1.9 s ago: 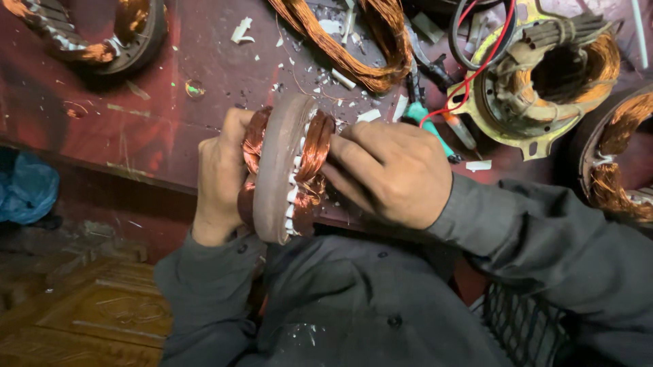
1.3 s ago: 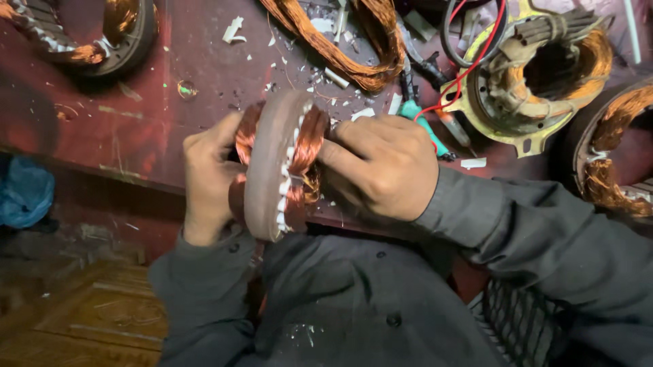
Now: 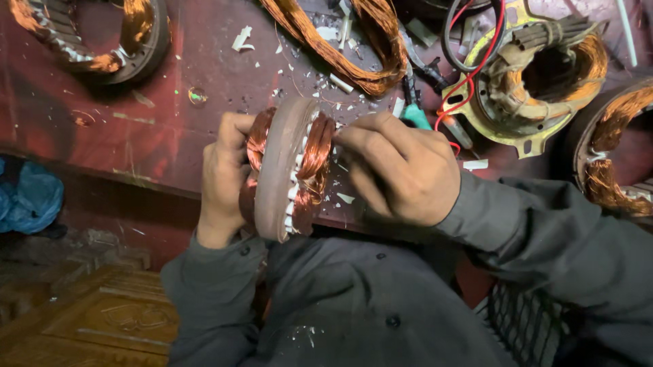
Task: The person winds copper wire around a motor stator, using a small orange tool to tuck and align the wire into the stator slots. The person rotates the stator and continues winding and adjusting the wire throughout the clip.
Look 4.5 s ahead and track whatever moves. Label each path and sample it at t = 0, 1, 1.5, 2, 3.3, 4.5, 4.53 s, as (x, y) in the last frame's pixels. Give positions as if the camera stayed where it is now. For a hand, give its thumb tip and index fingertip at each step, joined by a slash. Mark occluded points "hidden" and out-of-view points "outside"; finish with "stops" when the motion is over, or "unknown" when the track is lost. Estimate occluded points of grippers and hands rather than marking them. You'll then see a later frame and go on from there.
left hand: (284, 154)/(265, 131) (275, 160)/(265, 139) (285, 162)/(268, 112) (283, 169)/(270, 130) (297, 161)/(281, 122) (293, 159)/(273, 115) (291, 160)/(273, 117)
right hand: (358, 163)/(348, 133) (336, 180)/(321, 154) (340, 249)/(307, 222) (315, 182)/(331, 137) (328, 165)/(337, 137) (354, 173)/(344, 157) (362, 166)/(352, 148)

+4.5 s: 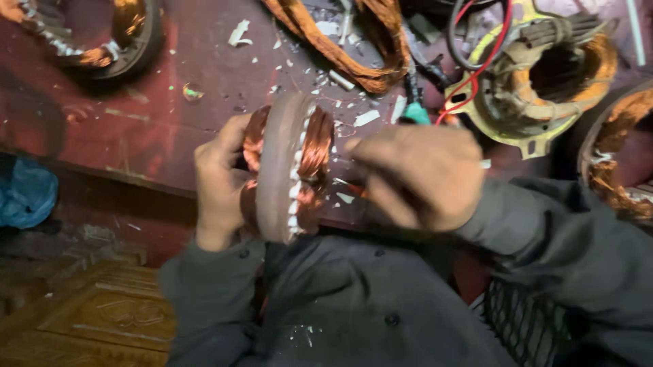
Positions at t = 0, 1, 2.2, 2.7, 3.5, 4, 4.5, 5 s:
left hand: (288, 158)/(269, 115) (286, 159)/(266, 119) (296, 162)/(265, 151) (293, 165)/(273, 139) (293, 166)/(265, 154) (295, 165)/(265, 154) (291, 158)/(266, 146) (299, 165)/(280, 126)
right hand: (361, 165)/(351, 147) (367, 211)/(321, 171) (365, 188)/(343, 157) (366, 188)/(341, 156) (360, 211)/(313, 185) (361, 204)/(329, 182) (355, 183)/(335, 147) (322, 172)/(336, 138)

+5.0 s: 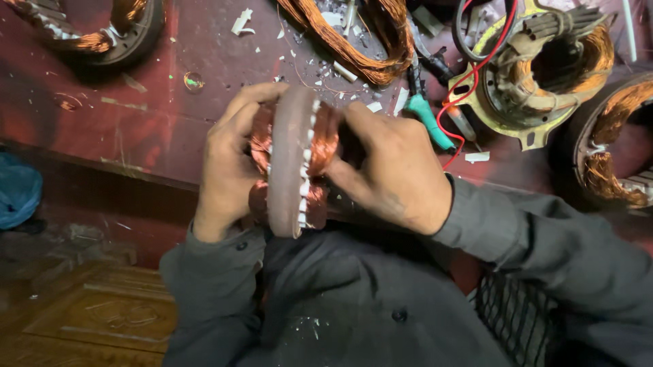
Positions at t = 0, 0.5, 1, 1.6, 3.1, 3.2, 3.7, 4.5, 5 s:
grey motor stator with shiny copper windings: (293, 161) (290, 155) (287, 158) (292, 160) (303, 167) (294, 165) (311, 175) (303, 165) (309, 150)
left hand: (304, 155)/(286, 114) (307, 151)/(282, 103) (308, 150)/(280, 96) (306, 146)/(287, 93) (293, 148)/(270, 101) (296, 144)/(271, 102) (291, 143)/(292, 108) (302, 146)/(290, 102) (307, 203)/(251, 116)
right hand: (327, 163)/(342, 128) (318, 151)/(338, 124) (316, 162)/(333, 143) (350, 225)/(330, 211) (335, 214)/(316, 189) (338, 213)/(313, 183) (330, 229)/(284, 196) (332, 211)/(329, 181) (334, 196)/(328, 180)

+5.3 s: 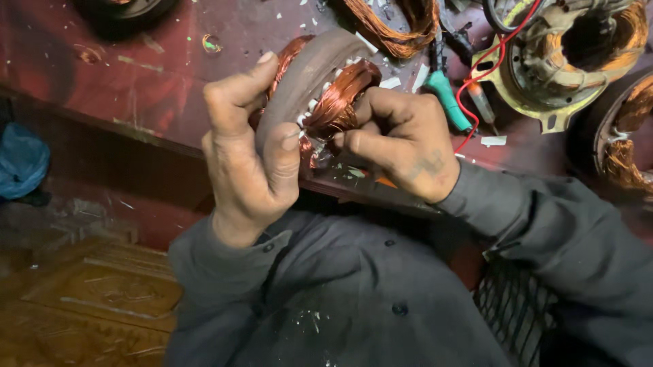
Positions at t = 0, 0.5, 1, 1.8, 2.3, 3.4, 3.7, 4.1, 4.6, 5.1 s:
grey motor stator with shiny copper windings: (314, 97) (339, 102) (334, 112) (347, 108) (344, 98) (338, 119) (346, 111) (329, 132) (317, 140) (314, 139)
left hand: (295, 126)/(263, 60) (345, 136)/(301, 71) (337, 136)/(297, 74) (346, 139)/(307, 78) (346, 113)/(304, 63) (296, 168)/(278, 102) (292, 132)/(283, 115) (292, 157)/(296, 118) (297, 149)/(295, 117) (291, 152)/(302, 107)
right hand: (345, 140)/(359, 142) (378, 187)/(358, 162) (353, 157)/(351, 127) (354, 152)/(347, 128) (376, 133)/(357, 119) (353, 156)/(342, 136) (359, 156)/(368, 150) (330, 171)/(350, 143) (391, 134)/(379, 110) (366, 184)/(345, 169)

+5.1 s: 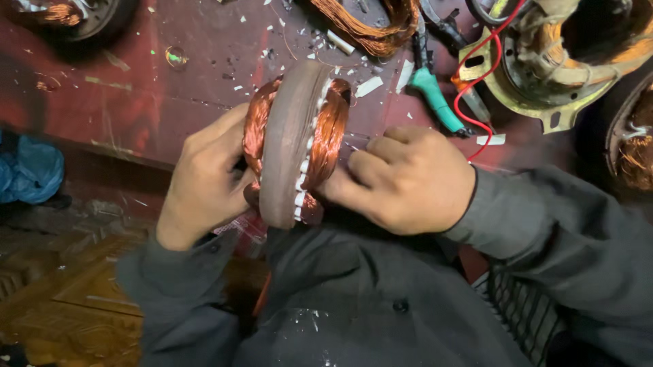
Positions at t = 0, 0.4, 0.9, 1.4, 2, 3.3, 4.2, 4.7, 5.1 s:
grey motor stator with shiny copper windings: (297, 144) (304, 144) (296, 155) (303, 151) (296, 158) (300, 144) (304, 142) (294, 130) (301, 142)
left hand: (274, 160)/(279, 110) (277, 161)/(275, 115) (280, 169)/(280, 123) (278, 174)/(277, 125) (286, 178)/(281, 122) (262, 116)/(266, 111) (294, 160)/(286, 102) (289, 161)/(275, 87) (290, 153)/(281, 92)
right hand: (358, 190)/(333, 175) (352, 179)/(350, 145) (334, 187)/(350, 155) (355, 192)/(340, 160) (335, 185)/(332, 147) (347, 209)/(327, 190) (361, 180)/(348, 153) (371, 178)/(328, 149) (373, 173)/(352, 156)

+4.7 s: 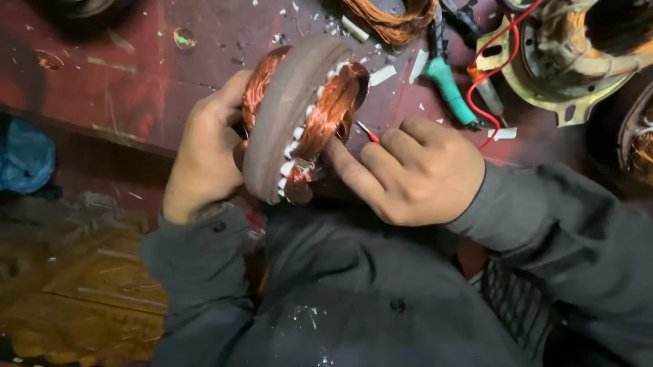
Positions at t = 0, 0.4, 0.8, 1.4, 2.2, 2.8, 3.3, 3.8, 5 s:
grey motor stator with shiny copper windings: (301, 118) (307, 131) (315, 138) (321, 132) (299, 131) (328, 99) (342, 85) (343, 82) (335, 85)
left hand: (295, 150)/(284, 73) (296, 142)/(289, 79) (299, 141)/(294, 87) (288, 136)/(294, 83) (318, 169)/(284, 131) (308, 161)/(299, 146) (295, 164)/(307, 136) (305, 149)/(310, 127) (326, 106)/(308, 111)
right hand: (377, 171)/(336, 139) (379, 166)/(359, 147) (382, 179)/(359, 166) (387, 199)/(374, 182) (327, 241)/(344, 148) (380, 159)/(388, 78) (401, 131)/(405, 55) (397, 125)/(406, 53) (399, 135)/(410, 59)

